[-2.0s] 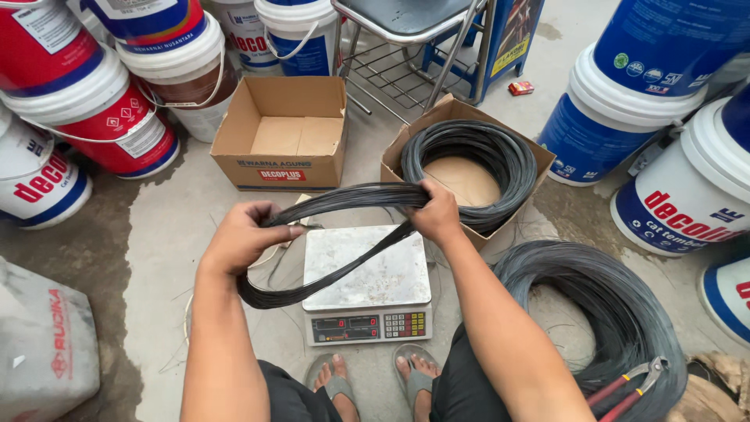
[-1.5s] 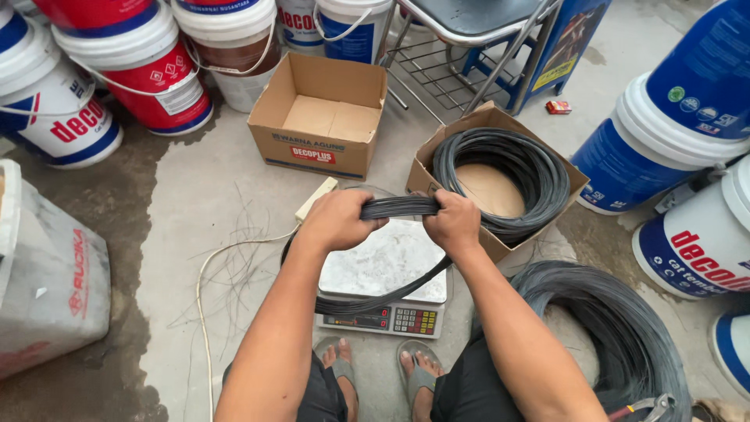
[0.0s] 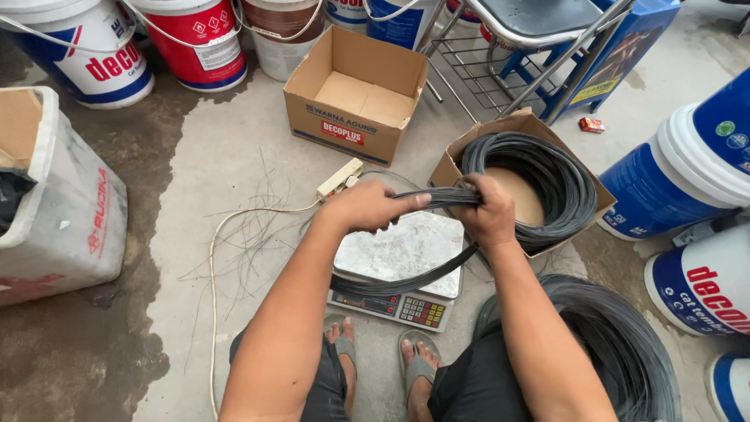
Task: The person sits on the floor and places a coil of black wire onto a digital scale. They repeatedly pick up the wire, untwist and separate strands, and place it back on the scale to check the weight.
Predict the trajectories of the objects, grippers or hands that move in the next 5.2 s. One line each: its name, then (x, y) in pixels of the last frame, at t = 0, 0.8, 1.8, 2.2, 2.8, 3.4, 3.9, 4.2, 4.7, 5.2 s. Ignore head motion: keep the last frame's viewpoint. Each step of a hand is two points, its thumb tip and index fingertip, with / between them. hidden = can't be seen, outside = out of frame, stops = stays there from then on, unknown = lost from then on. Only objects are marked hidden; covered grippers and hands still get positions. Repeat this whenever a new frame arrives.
small coil of black wire: (436, 197) (435, 208) (439, 226) (448, 205) (446, 201) (452, 200) (453, 191) (459, 190) (433, 200) (454, 208)
left hand: (430, 201)/(394, 228) (451, 223)/(424, 218) (411, 222)/(416, 217) (426, 210)/(421, 182) (408, 217)/(421, 196) (417, 230)/(441, 181) (432, 202)/(433, 207) (433, 194)/(435, 193) (436, 248)/(435, 213) (435, 206)/(426, 202)
right hand: (463, 193)/(461, 179) (448, 215)/(455, 207) (467, 203)/(488, 220) (479, 205)/(495, 212) (481, 193)/(496, 210) (474, 195)/(487, 209) (492, 210)/(493, 211) (492, 210)/(496, 210) (487, 222)/(490, 217) (480, 219)/(484, 216)

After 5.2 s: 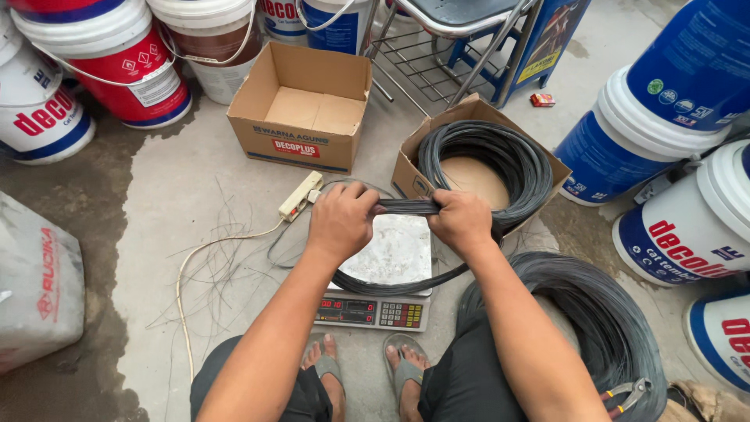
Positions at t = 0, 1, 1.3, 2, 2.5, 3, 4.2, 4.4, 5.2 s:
small coil of black wire: (403, 206) (379, 223) (380, 215) (321, 228) (188, 286) (150, 318) (136, 297) (140, 295) (179, 303)
short thin strand of tie wire: hidden hidden hidden hidden hidden hidden hidden (230, 284) (207, 219)
left hand: (381, 208)/(372, 205) (382, 205)/(372, 232) (378, 231)/(383, 209) (308, 225)/(303, 236) (189, 288)/(175, 267) (156, 323)/(155, 308) (122, 315)/(122, 300) (123, 314)/(124, 301) (181, 312)/(185, 293)
right hand: (432, 212)/(436, 209) (388, 228)/(388, 210) (394, 223)/(398, 206) (324, 238)/(322, 216) (196, 287)/(187, 275) (170, 305)/(179, 305) (241, 286)/(246, 279) (240, 277)/(240, 276) (234, 211)/(232, 203)

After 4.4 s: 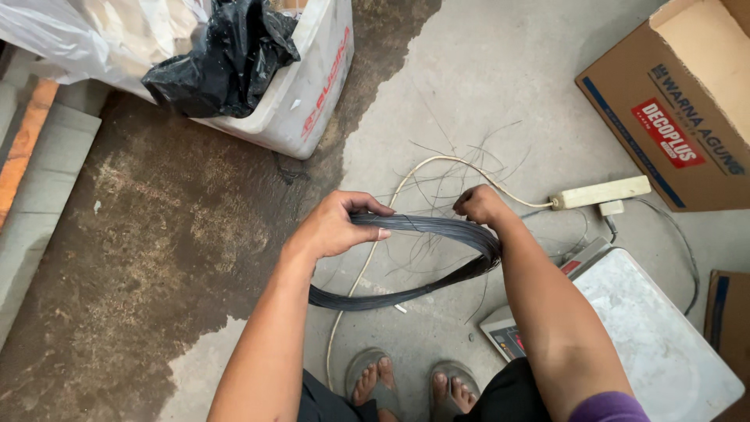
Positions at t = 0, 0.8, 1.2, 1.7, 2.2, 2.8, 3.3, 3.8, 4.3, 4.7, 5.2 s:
small coil of black wire: (410, 224) (472, 324) outside outside outside outside outside outside outside outside outside
short thin strand of tie wire: (441, 207) (520, 171) outside outside outside outside outside outside outside outside outside
left hand: (387, 234)/(392, 213) (473, 346)/(482, 311) outside outside outside outside outside outside outside outside outside
right hand: (456, 212)/(454, 208) (563, 195)/(562, 174) outside outside outside outside outside outside outside outside outside

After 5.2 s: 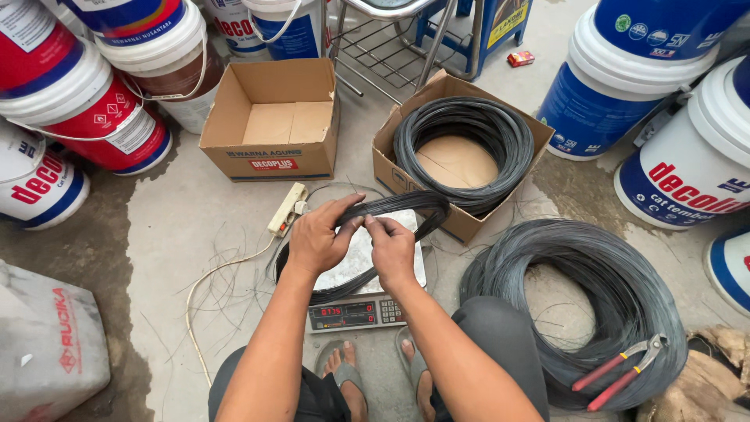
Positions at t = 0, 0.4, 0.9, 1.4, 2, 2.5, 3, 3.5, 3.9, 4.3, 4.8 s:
small coil of black wire: (381, 206) (371, 204) (364, 216) (360, 217) (358, 211) (354, 208) (364, 208) (358, 209) (353, 213) (363, 212) (368, 209)
short thin strand of tie wire: (364, 218) (371, 211) (358, 203) (353, 204) (348, 198) (358, 207) (366, 216) (374, 224) (366, 212) (364, 198) (365, 194)
left hand: (361, 219)/(364, 197) (359, 214)/(347, 202) (344, 211)/(345, 213) (345, 209)/(346, 211) (344, 204)/(346, 210) (349, 207)/(349, 205) (352, 211)/(348, 211) (369, 248)/(358, 201) (363, 221)/(352, 211) (369, 221)/(357, 211) (366, 217)/(359, 202)
right hand: (368, 217)/(363, 222) (387, 219)/(379, 206) (379, 192)/(371, 195) (367, 200)/(360, 205) (357, 221)/(356, 197) (364, 220)/(356, 201) (366, 228)/(358, 191) (368, 218)/(367, 202) (362, 209)/(363, 192) (364, 193)/(364, 188) (365, 195)/(363, 195)

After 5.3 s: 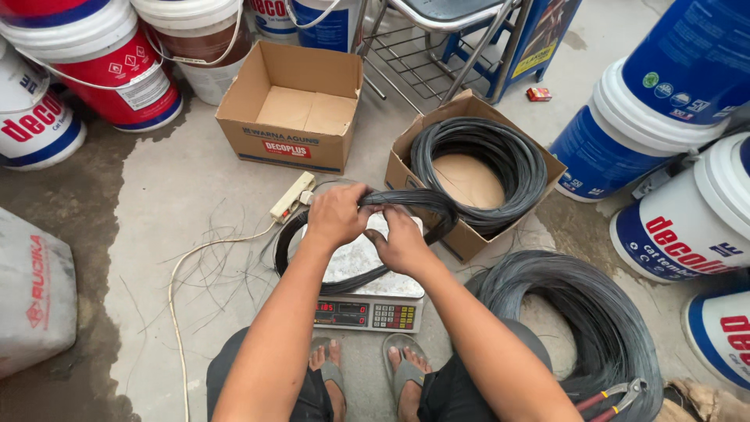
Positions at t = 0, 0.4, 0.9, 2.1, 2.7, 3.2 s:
small coil of black wire: (389, 198) (392, 200) (390, 201) (388, 210) (386, 216) (383, 215)
left hand: (376, 209)/(371, 197) (377, 210)/(372, 202) (377, 211)/(372, 178) (390, 229)/(390, 201) (381, 226)/(384, 209) (386, 230)/(390, 194)
right hand: (365, 231)/(374, 212) (379, 218)/(376, 223) (377, 225)/(375, 230) (390, 196)/(393, 193) (385, 203)/(384, 202) (387, 208)/(388, 216)

